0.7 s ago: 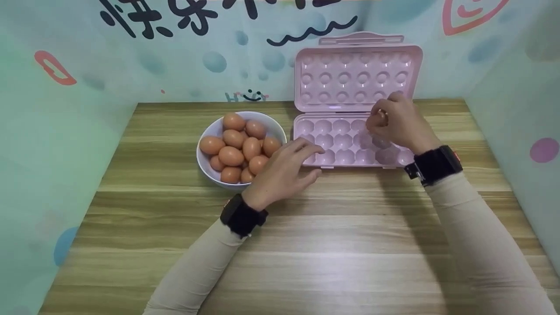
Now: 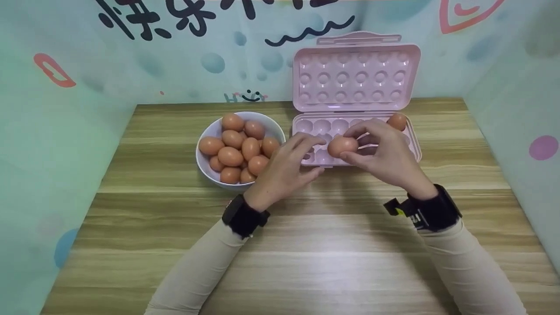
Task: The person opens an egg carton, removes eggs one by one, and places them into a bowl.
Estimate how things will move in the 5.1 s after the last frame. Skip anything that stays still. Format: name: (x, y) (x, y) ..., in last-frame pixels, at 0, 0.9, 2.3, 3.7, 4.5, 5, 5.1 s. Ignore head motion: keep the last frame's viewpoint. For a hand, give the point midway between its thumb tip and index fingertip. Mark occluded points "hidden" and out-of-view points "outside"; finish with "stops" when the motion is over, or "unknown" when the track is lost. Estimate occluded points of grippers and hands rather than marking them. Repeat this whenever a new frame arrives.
brown egg: (342, 147) (318, 154) (264, 131) hidden (266, 133) stops
left hand: (323, 149) (318, 146) (266, 125) (290, 125) (316, 155) stops
right hand: (343, 141) (332, 149) (345, 139) (389, 110) (395, 121) stops

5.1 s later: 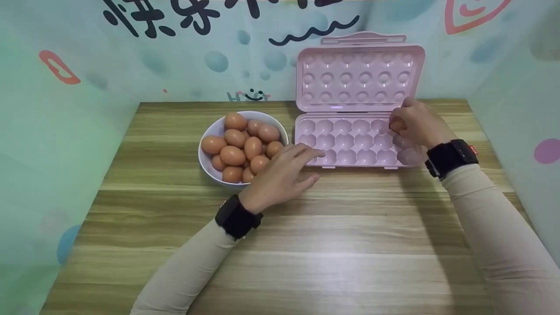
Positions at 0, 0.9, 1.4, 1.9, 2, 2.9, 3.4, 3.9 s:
brown egg: (397, 123) (367, 134) (340, 158) (327, 160) (315, 155) (236, 164) (236, 169) hidden
left hand: (320, 159) (327, 147) (333, 152) (326, 153) (314, 148) (236, 156) (236, 163) unknown
right hand: (396, 123) (367, 128) (340, 150) (337, 155) (340, 151) (350, 145) (351, 146) unknown

